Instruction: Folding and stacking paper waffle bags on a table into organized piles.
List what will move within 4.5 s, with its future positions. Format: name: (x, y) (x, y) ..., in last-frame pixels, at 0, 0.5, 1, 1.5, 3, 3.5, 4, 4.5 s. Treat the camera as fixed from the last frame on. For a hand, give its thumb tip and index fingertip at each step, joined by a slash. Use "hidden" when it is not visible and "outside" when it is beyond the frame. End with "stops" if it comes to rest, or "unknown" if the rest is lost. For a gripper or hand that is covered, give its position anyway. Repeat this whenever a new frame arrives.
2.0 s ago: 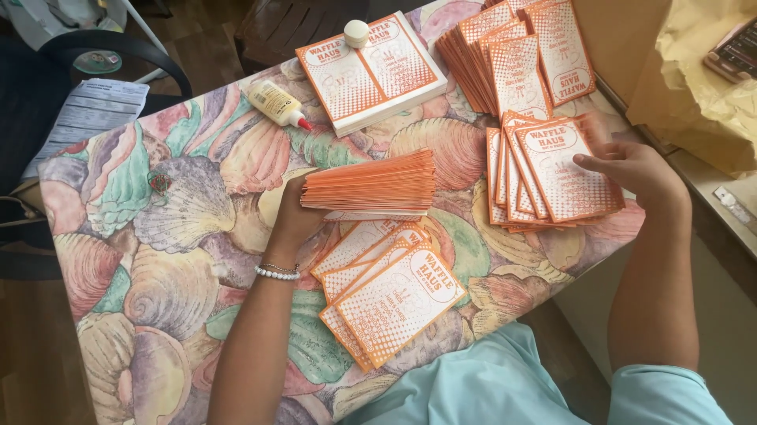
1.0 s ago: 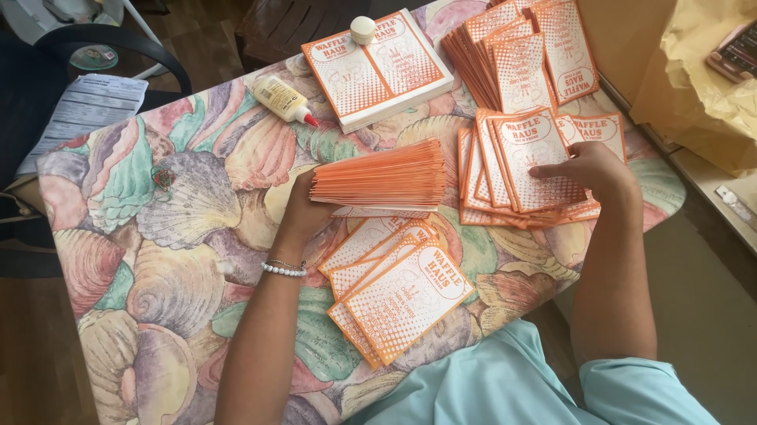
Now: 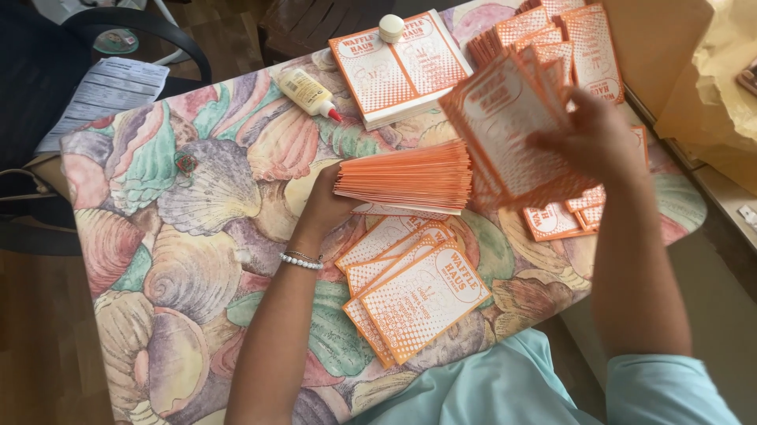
thick stack of orange waffle bags: (405, 179) (403, 184) (404, 190) (405, 179) (404, 168) stops
bunch of orange waffle bags: (511, 128) (400, 141) (417, 133) (408, 123) hidden hidden hidden hidden
bunch of orange waffle bags: (574, 210) (574, 210) (574, 210) (574, 210) (574, 210) (590, 172) (598, 162) (565, 207)
left hand: (382, 201)/(376, 169) (387, 204)/(372, 153) (380, 194)/(372, 152) (388, 202)/(330, 115) (382, 207)/(345, 126) (388, 202)/(358, 129) stops
right hand: (528, 146)/(546, 109) (434, 142)/(414, 124) (512, 86)/(482, 34) (487, 103)/(446, 87) (634, 90)/(636, 59) (575, 163)/(609, 152) (589, 174)/(598, 161) (556, 217)/(540, 175)

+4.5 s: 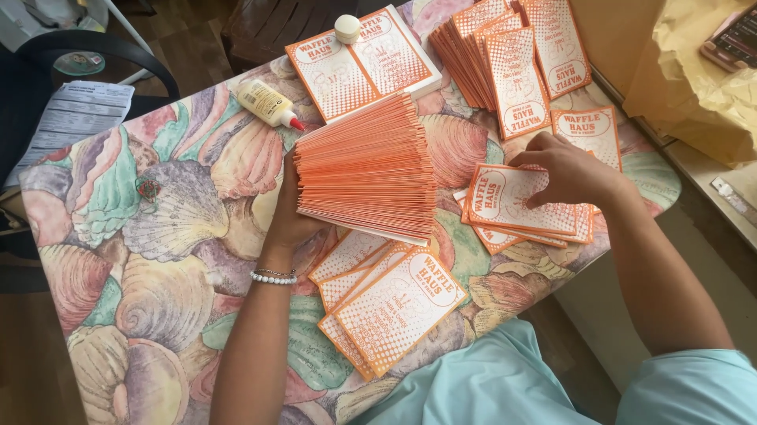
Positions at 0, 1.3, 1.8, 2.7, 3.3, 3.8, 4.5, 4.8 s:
thick stack of orange waffle bags: (365, 171) (365, 173) (365, 174) (366, 191) (365, 193) (367, 187) (367, 161) (368, 173)
bunch of orange waffle bags: (526, 204) (547, 215) (547, 167) (417, 152) (329, 141) (360, 117) hidden hidden
left hand: (349, 215)/(311, 142) (350, 215)/(312, 144) (347, 215)/(303, 140) (344, 219)/(324, 166) (344, 206)/(321, 158) (344, 216)/(325, 169) (351, 210)/(269, 133) (353, 215)/(292, 131)
right hand: (529, 209)/(510, 167) (541, 204)/(516, 173) (550, 159)/(565, 139) unknown

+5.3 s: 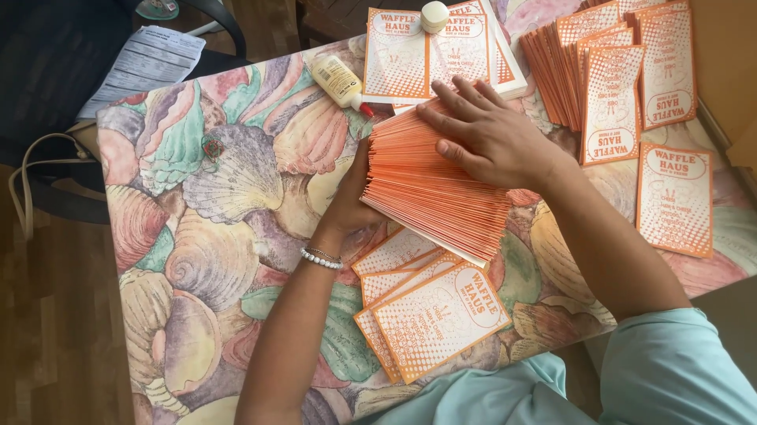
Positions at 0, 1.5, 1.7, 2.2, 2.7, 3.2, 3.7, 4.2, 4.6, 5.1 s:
thick stack of orange waffle bags: (435, 182) (437, 173) (438, 176) (437, 187) (437, 186) (438, 187) (438, 186) (439, 179) (440, 170) (437, 164)
single orange and white waffle bag: (675, 199) (703, 40) (542, 15) (464, 109) (453, 106) (445, 105) (445, 104) (436, 113) hidden hidden
left hand: (413, 211)/(389, 136) (413, 216)/(390, 138) (411, 216)/(390, 137) (409, 216)/(387, 127) (410, 216)/(400, 153) (410, 227)/(400, 157) (413, 221)/(382, 132) (408, 221)/(376, 126) (416, 204)/(399, 141) (410, 187)/(400, 156)
right hand: (443, 143)/(421, 98) outside (585, 23)/(606, 1) (500, 96)/(508, 105) (494, 77)/(500, 68) (495, 83)/(493, 88) (489, 100)/(488, 90) (495, 102)/(480, 108) (524, 87)/(495, 93) (535, 135)/(477, 111)

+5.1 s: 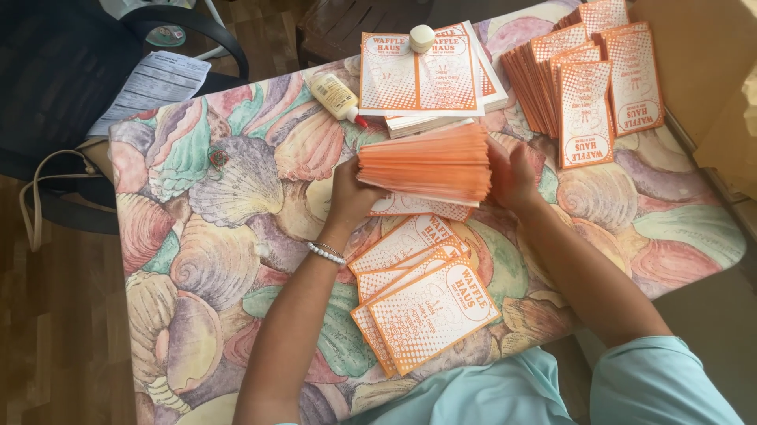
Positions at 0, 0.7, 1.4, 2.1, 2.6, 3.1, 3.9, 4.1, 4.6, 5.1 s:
thick stack of orange waffle bags: (426, 166) (530, 186) (688, 160) (679, 159) (667, 155) stops
small stack of orange waffle bags: (423, 299) (423, 299) (423, 299) (423, 299) (423, 299) (423, 299) (432, 322) (432, 299) (433, 206) (435, 203)
left hand: (401, 189)/(392, 159) (511, 176)/(493, 151) (436, 194)/(424, 167) (428, 194)/(423, 167) (442, 257)/(430, 274) (475, 403)/(448, 368) (424, 303)/(411, 265) (428, 290)/(418, 268) (408, 231)/(356, 164) (401, 232)/(377, 188)
right hand: (513, 137)/(461, 118) (583, 189)/(572, 182) (725, 183)/(709, 183) outside/(735, 197) (744, 223)/outside (524, 224)/(527, 210) (442, 262)/(427, 217) (455, 264)/(434, 212) (460, 206)/(466, 186) (457, 219)/(461, 192)

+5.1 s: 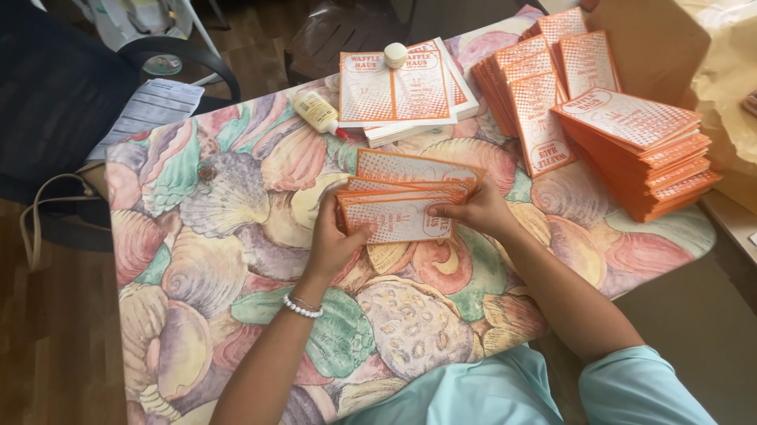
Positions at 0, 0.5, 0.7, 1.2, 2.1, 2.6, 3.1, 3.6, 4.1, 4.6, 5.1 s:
small stack of orange waffle bags: (408, 201) (404, 211) (402, 215) (403, 216) (388, 215) (387, 214) (391, 210) (390, 216) (392, 216) (401, 206) (399, 200)
left hand: (377, 231)/(353, 189) (377, 232)/(358, 193) (376, 230)/(360, 194) (376, 236)/(364, 191) (379, 236)/(362, 189) (380, 238)/(365, 190) (382, 240)/(366, 191) (382, 239)/(367, 193) (381, 229)/(374, 209) (374, 216)/(370, 210) (374, 216)/(366, 203)
right hand: (430, 216)/(432, 189) (431, 230)/(427, 174) (428, 232)/(424, 164) (429, 233)/(428, 159) (391, 207)/(388, 185) (394, 204)/(389, 184) (392, 199)/(386, 189) (386, 198)/(381, 198) (391, 201)/(389, 191) (633, 122)/(640, 113) (719, 110)/(722, 100)

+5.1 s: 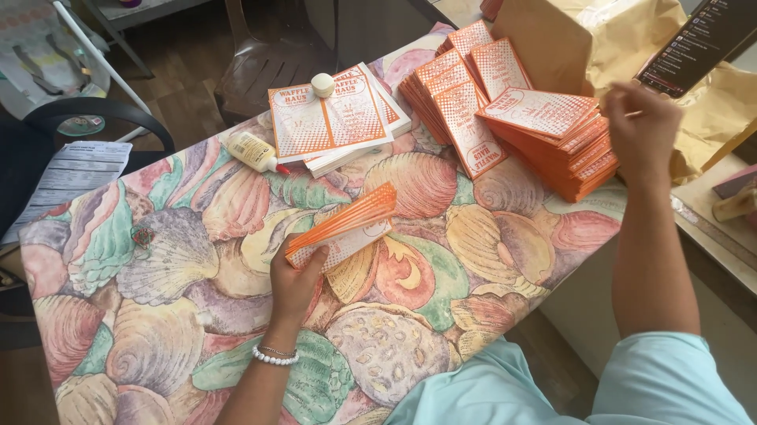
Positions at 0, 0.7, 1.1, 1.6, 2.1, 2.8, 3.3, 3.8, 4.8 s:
small stack of orange waffle bags: (345, 227) (349, 233) (348, 232) (351, 233) (321, 233) (318, 248) (320, 259) (319, 254) (335, 234)
left hand: (326, 246)/(316, 234) (332, 251)/(326, 242) (333, 254)/(324, 240) (328, 251)/(325, 243) (316, 250)/(295, 233) (296, 263)/(289, 252) (294, 272)/(286, 265) (283, 273)/(277, 268) (330, 254)/(306, 231)
right hand: (611, 93)/(611, 84) (667, 78)/(714, 37) (669, 76)/(720, 40) (385, 224)/(374, 174) (333, 224)/(345, 219) (372, 190)/(387, 178) (368, 245)/(359, 196) (369, 240)/(365, 186) (343, 258)/(350, 190)

